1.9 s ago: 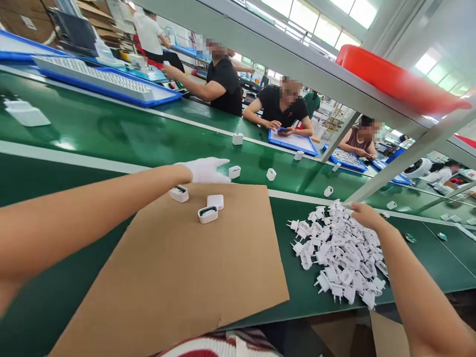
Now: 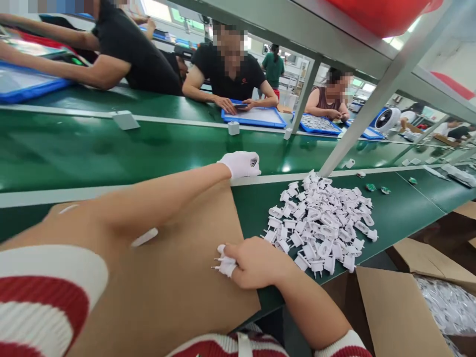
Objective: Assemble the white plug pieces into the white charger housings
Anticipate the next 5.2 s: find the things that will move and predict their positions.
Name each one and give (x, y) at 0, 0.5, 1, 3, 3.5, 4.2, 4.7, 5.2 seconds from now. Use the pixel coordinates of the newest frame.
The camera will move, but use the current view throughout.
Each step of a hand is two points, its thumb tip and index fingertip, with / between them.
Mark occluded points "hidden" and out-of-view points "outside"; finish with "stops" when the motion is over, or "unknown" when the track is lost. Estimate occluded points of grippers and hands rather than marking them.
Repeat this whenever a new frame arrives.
white charger housing: hidden hidden (162, 219) (162, 219) (209, 214) (206, 216) (200, 225) (199, 229)
white charger housing: (254, 162) (198, 208) hidden outside stops
white two-pin plug piece: (225, 265) (249, 216) (253, 207) hidden hidden hidden hidden hidden
white two-pin plug piece: hidden hidden hidden (238, 211) (204, 230) (189, 243) (152, 240) (147, 244)
left hand: (258, 172)/(256, 166) (196, 225)/(206, 198) unknown
right hand: (230, 270)/(226, 262) (235, 223)/(235, 219) (238, 209)/(243, 202) (256, 201)/(259, 200) (236, 209)/(239, 204) (231, 222)/(233, 217) (227, 221)/(216, 221) (233, 226)/(220, 230)

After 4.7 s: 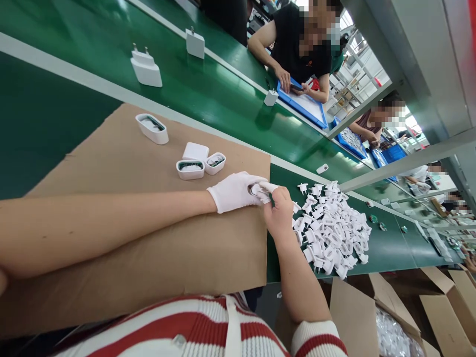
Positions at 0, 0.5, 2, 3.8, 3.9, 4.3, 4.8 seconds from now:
white charger housing: (254, 189) (257, 193) (253, 122) (160, 58) stops
white charger housing: (322, 169) (322, 169) (322, 169) (322, 169) (322, 169) (322, 169) (258, 154)
white two-pin plug piece: (262, 192) (265, 195) (258, 116) (157, 41) stops
white two-pin plug piece: hidden hidden hidden (271, 201) (269, 199) (279, 185) (301, 177)
left hand: (265, 200)/(265, 191) (261, 196)/(258, 198) (259, 120)/(240, 107) unknown
right hand: (268, 195)/(258, 191) (270, 201)/(260, 200) (308, 215)/(309, 206) (268, 199)/(263, 188) (270, 198)/(262, 189) (269, 190)/(266, 186) (269, 186)/(267, 182)

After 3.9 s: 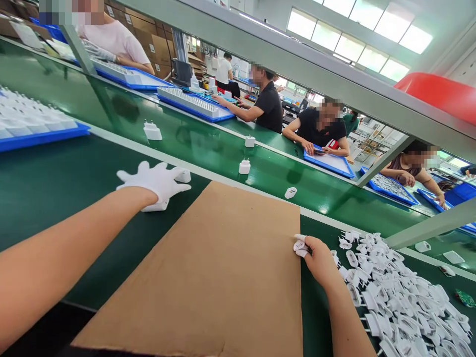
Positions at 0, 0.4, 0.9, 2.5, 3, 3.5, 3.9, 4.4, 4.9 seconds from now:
white charger housing: (291, 192) (291, 192) (297, 211) (273, 222) (283, 226) (278, 191) (274, 166) stops
white two-pin plug piece: (300, 248) (306, 237) (319, 232) (273, 220) (289, 228) (282, 185) (278, 161) stops
left hand: (192, 181)/(184, 173) (276, 192)/(280, 175) (282, 216)/(285, 211) (292, 241)/(287, 238) (290, 232)/(284, 231) unknown
right hand: (303, 250)/(295, 241) (301, 242)/(299, 238) (301, 238)/(300, 233) (297, 236)/(288, 235) (295, 233)/(296, 221) (308, 236)/(310, 219) (293, 247)/(290, 230) (293, 253)/(288, 239) (293, 255)/(285, 237)

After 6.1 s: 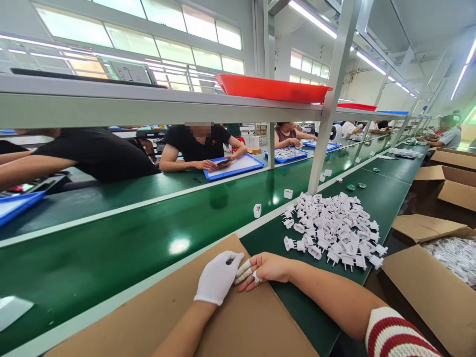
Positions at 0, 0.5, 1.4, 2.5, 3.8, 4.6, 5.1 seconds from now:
white charger housing: (257, 210) (257, 210) hidden (223, 277) (227, 277) (165, 252) (129, 273)
white charger housing: (288, 193) (288, 193) (288, 193) (288, 193) (288, 193) (288, 193) (186, 248)
white two-pin plug piece: hidden hidden (276, 221) (232, 271) (232, 272) (165, 245) (121, 270)
left hand: (239, 255)/(238, 264) (238, 257)/(230, 274) (225, 238)/(238, 216) (246, 271)/(239, 270) (243, 271)/(237, 272) (176, 242)/(170, 245) (207, 235)/(191, 229)
right hand: (255, 286)/(236, 281) (257, 264)/(245, 259) (272, 221)/(271, 216) (241, 264)/(232, 262) (249, 262)/(238, 267) (292, 233)/(289, 229) (290, 230)/(290, 227)

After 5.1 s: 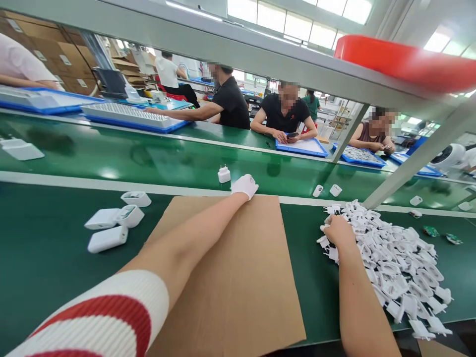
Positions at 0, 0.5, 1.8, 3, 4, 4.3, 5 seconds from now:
white charger housing: (253, 182) (276, 227) (261, 219) (225, 178) (117, 168) stops
white charger housing: (318, 190) (318, 190) (318, 190) (318, 190) (276, 218) (265, 216) (256, 215)
white two-pin plug piece: (326, 228) (300, 219) (269, 217) (228, 174) (204, 173) stops
white two-pin plug piece: hidden hidden hidden hidden (292, 229) (287, 225) (276, 228)
left hand: (261, 187)/(253, 177) (274, 230)/(279, 221) (280, 228)/(280, 221) (235, 177)/(223, 177) (269, 223)/(265, 223) (272, 223)/(270, 217) (269, 222)/(270, 216)
right hand: (326, 227)/(327, 223) (295, 215)/(296, 208) (287, 223)/(277, 218) (324, 236)/(315, 230) (288, 235)/(283, 220) (285, 227)/(283, 219) (281, 231)/(277, 229)

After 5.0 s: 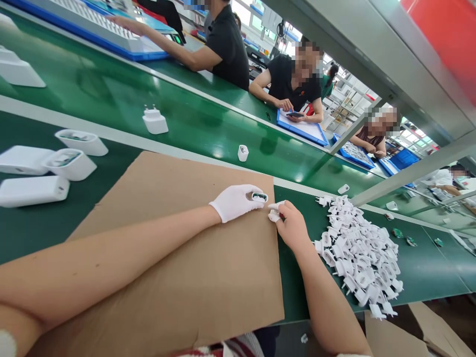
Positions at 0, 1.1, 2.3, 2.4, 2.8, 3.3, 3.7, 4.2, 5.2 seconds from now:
white charger housing: (258, 197) hidden (222, 143) stops
white charger housing: (242, 153) (242, 153) (180, 126) (183, 122) (268, 209) (264, 204) stops
white two-pin plug piece: (274, 214) (266, 208) (223, 135) stops
white two-pin plug piece: hidden hidden (312, 206) (309, 205) (287, 204) (276, 202) (272, 202) (269, 203) (267, 205)
right hand: (272, 215)/(268, 212) (278, 214)/(268, 212) (313, 209)/(312, 203) (307, 205)/(308, 201) (282, 203)/(284, 197) (282, 203)/(285, 202) (283, 206)/(275, 197) (272, 203)/(271, 198) (275, 207)/(268, 205)

